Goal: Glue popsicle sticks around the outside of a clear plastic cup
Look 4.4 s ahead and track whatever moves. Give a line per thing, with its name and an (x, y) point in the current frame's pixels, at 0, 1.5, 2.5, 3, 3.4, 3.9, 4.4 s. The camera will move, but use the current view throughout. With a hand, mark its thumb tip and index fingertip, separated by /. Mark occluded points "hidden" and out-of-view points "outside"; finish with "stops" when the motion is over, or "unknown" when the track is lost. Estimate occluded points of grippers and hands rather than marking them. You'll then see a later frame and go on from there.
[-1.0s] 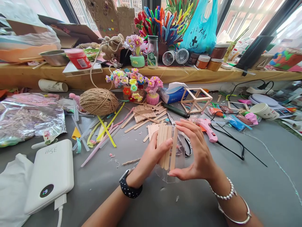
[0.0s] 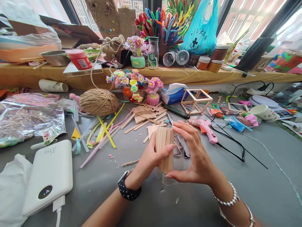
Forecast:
clear plastic cup with popsicle sticks: (168, 154) (169, 157) (168, 155) (164, 145) (165, 143) (161, 137) (167, 140)
wooden popsicle stick: (171, 150) (173, 155) (171, 154) (172, 150) (174, 147) (169, 144) hidden
left hand: (173, 143)/(168, 130) (175, 146)/(171, 131) (174, 145)/(169, 132) (174, 153)/(162, 126) (174, 151)/(162, 128) (166, 146)/(154, 121) (169, 149)/(165, 125)
right hand: (166, 177)/(174, 130) (168, 183)/(174, 130) (167, 181)/(172, 131) (165, 176)/(174, 133) (165, 175)/(173, 133) (171, 186)/(169, 133) (167, 187)/(166, 136)

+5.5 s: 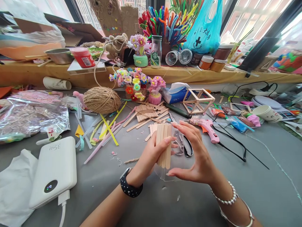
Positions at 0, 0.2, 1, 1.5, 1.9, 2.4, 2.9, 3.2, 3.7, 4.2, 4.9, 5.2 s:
clear plastic cup with popsicle sticks: (168, 150) (168, 150) (169, 151) (161, 140) (154, 131) (158, 148) (160, 152) stops
pink hot glue gun: (207, 127) (207, 127) (207, 127) (207, 127) (207, 127) (205, 124) (204, 124) (205, 124) (205, 124) (210, 118) stops
wooden popsicle stick: hidden hidden hidden hidden hidden hidden hidden (160, 134) (160, 134) (160, 135) (152, 121) (155, 122)
left hand: (171, 136)/(170, 128) (172, 136)/(170, 129) (175, 138)/(171, 129) (153, 125)/(168, 126) (150, 124)/(155, 124) (163, 133)/(156, 134) (161, 137)/(160, 131) (158, 140)/(154, 139) (154, 140)/(153, 143) (154, 140)/(153, 141) (152, 128)/(149, 128) (154, 129)/(155, 124)
right hand: (168, 175)/(178, 128) (167, 172)/(177, 128) (167, 171)/(176, 128) (209, 124)/(203, 123) (210, 124)/(210, 123) (197, 130)/(206, 128) (198, 130)/(208, 129) (200, 129)/(209, 128) (203, 128)/(209, 126) (203, 123)/(210, 118) (198, 125)/(205, 119) (197, 124)/(206, 119)

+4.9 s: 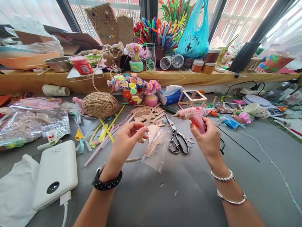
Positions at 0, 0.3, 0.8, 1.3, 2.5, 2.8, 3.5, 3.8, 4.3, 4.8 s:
pink hot glue gun: (194, 115) (196, 115) (197, 115) (197, 115) (189, 120) (187, 121) (184, 122) stops
wooden popsicle stick: (148, 122) (151, 123) (160, 128) (158, 131) (160, 132) stops
left hand: (148, 128)/(146, 128) (150, 129)/(151, 124) (153, 130)/(154, 128) (156, 134)/(155, 130) (157, 134)/(157, 130) (157, 135)/(158, 131) stops
right hand: (191, 124)/(198, 118) (190, 123)/(199, 118) (191, 123)/(201, 117) (191, 123)/(201, 116) (184, 127)/(192, 121) (182, 128)/(191, 121) (180, 130)/(187, 122) stops

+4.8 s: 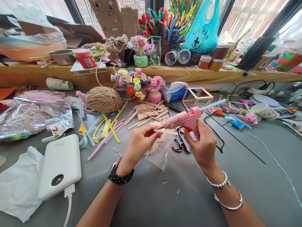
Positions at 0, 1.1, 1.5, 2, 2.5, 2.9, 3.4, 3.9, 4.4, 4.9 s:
pink hot glue gun: (188, 120) (190, 120) (189, 120) (190, 120) (190, 119) (191, 119) (193, 118) (196, 117) (198, 116) (200, 116)
wooden popsicle stick: (166, 131) (166, 131) (165, 131) (166, 131) (165, 130) (165, 130) (164, 128) (163, 127) (162, 126) (161, 125)
left hand: (163, 133)/(162, 128) (163, 133)/(161, 128) (163, 132)/(162, 128) (163, 132)/(161, 128) (163, 132)/(162, 127) (162, 131)/(162, 127) (161, 129)/(160, 126) (160, 128)/(160, 126) (159, 128)/(158, 124) (158, 127)/(156, 123)
right hand: (186, 129)/(193, 119) (188, 128)/(194, 118) (187, 128)/(194, 118) (189, 128)/(194, 118) (191, 128)/(195, 118) (192, 127)/(196, 117) (192, 127)/(198, 118) (195, 126)/(200, 117) (197, 125)/(201, 117) (200, 125)/(202, 117)

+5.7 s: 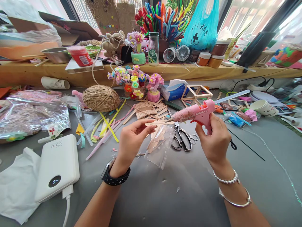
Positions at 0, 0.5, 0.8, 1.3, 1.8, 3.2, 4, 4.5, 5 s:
pink hot glue gun: (201, 113) (201, 113) (202, 113) (204, 113) (204, 112) (206, 112) (205, 111) (201, 119) (206, 123)
wooden popsicle stick: (159, 123) (158, 122) (158, 122) (157, 121) (157, 122) (156, 121) (156, 120) (161, 125) (167, 126)
right hand: (201, 122)/(203, 113) (202, 122)/(205, 111) (202, 122)/(205, 112) (204, 122)/(207, 112) (205, 121)/(208, 111) (207, 121)/(208, 110) (205, 120)/(206, 113) (196, 123)/(203, 122) (182, 129)/(178, 129)

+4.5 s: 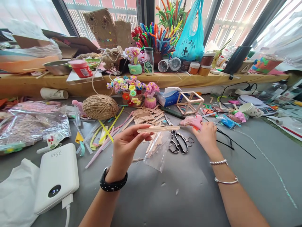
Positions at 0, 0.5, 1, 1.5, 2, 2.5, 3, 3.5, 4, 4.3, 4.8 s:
wooden popsicle stick: (159, 129) (164, 131) (153, 122) (170, 134) (176, 137) (177, 137) (178, 136) (180, 134) (181, 134) (183, 133) (184, 132)
left hand: (149, 132)/(149, 126) (153, 133)/(155, 128) (143, 126)/(145, 122) (160, 135)/(161, 131) (165, 139)/(167, 134) (167, 140)/(168, 136) (170, 142)/(169, 136) (171, 142)/(170, 139) (173, 144)/(172, 139) (171, 143)/(170, 137) (153, 136)/(148, 139)
right hand: (192, 126)/(198, 125) (178, 132)/(174, 133) (170, 152)/(172, 155) (175, 140)/(174, 130) (175, 140)/(176, 135) (178, 139)/(176, 137) (179, 138)/(178, 136) (178, 138)/(178, 137) (178, 138)/(177, 138) (179, 138)/(178, 136) (180, 136)/(181, 134)

